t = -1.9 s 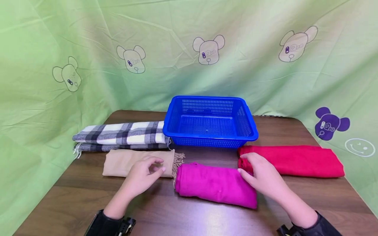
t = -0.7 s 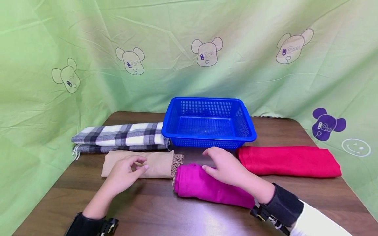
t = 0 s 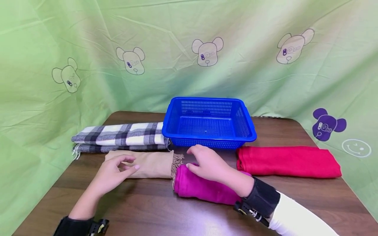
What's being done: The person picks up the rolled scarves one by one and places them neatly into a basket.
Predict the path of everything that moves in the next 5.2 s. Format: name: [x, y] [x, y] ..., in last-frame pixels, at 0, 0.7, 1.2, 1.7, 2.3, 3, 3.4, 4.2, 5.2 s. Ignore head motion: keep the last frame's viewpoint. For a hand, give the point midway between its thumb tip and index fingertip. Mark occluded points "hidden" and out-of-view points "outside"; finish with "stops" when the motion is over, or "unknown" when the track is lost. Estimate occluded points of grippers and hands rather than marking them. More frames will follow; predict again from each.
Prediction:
beige fringed scarf: [139, 165] [139, 165] [139, 165] [139, 165] [139, 165] [139, 165] [138, 164] [138, 165] [131, 167]
left hand: [134, 164] [120, 162] [107, 161] [99, 162] [103, 160] [108, 161] [109, 162] [112, 165] [105, 163]
right hand: [187, 161] [178, 161] [175, 158] [173, 158] [169, 156] [163, 154] [162, 155] [163, 159] [155, 163]

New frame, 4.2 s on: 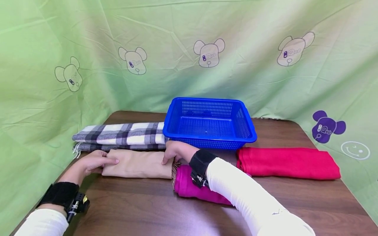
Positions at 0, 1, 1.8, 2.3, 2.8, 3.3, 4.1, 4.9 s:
beige fringed scarf: [139, 164] [132, 166] [126, 162] [126, 159] [133, 156] [142, 154] [161, 152] [178, 153]
left hand: [112, 165] [105, 162] [96, 158] [97, 155] [103, 152] [112, 149] [130, 147] [148, 147]
right hand: [163, 159] [156, 163] [153, 159] [154, 156] [162, 151] [171, 149] [189, 147] [205, 148]

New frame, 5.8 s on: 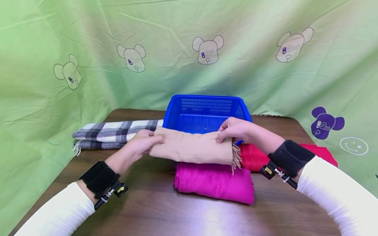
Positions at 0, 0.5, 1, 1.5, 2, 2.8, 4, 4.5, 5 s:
beige fringed scarf: [193, 147] [200, 141] [203, 130] [204, 122] [206, 117] [207, 113] [206, 122] stops
left hand: [161, 142] [167, 136] [172, 126] [173, 118] [178, 114] [183, 107] [186, 112] stops
right hand: [221, 141] [227, 135] [229, 124] [228, 115] [229, 110] [229, 106] [226, 113] [230, 110] [232, 113]

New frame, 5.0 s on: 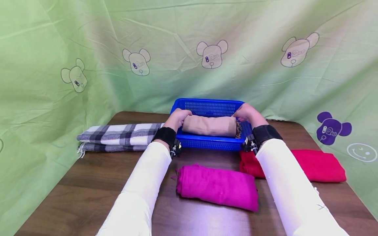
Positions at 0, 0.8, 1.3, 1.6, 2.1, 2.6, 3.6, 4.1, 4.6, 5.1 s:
left hand: [190, 115] [195, 121] [194, 126] [193, 126] [193, 128] [189, 137] [182, 156] [177, 166] [176, 170] [184, 173]
right hand: [236, 117] [231, 122] [230, 126] [230, 128] [232, 134] [237, 142] [251, 169] [258, 181] [257, 183] [253, 184]

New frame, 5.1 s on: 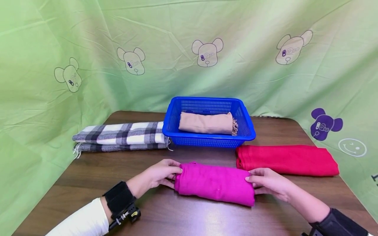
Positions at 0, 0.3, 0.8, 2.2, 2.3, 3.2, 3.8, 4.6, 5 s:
magenta rolled scarf: [214, 184] [215, 184] [214, 184] [213, 185] [213, 185] [213, 178] [214, 170] [215, 158] [215, 153]
left hand: [181, 172] [182, 174] [182, 175] [180, 174] [180, 173] [179, 166] [179, 158] [179, 147] [179, 141]
right hand: [249, 181] [246, 183] [245, 183] [247, 183] [247, 182] [248, 175] [250, 167] [251, 154] [251, 148]

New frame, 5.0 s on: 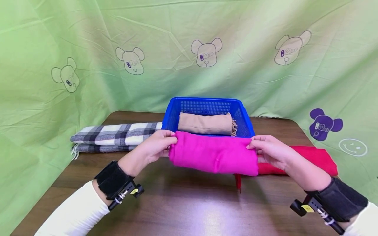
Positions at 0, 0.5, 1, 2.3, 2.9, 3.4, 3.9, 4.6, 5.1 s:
magenta rolled scarf: [214, 153] [213, 146] [213, 137] [211, 123] [210, 122] [210, 123] [209, 125] [207, 128] [207, 129]
left hand: [178, 142] [177, 134] [178, 124] [180, 114] [181, 114] [183, 116] [185, 119] [184, 122] [184, 124]
right hand: [250, 149] [248, 140] [247, 130] [241, 115] [238, 114] [239, 116] [236, 119] [232, 122] [232, 126]

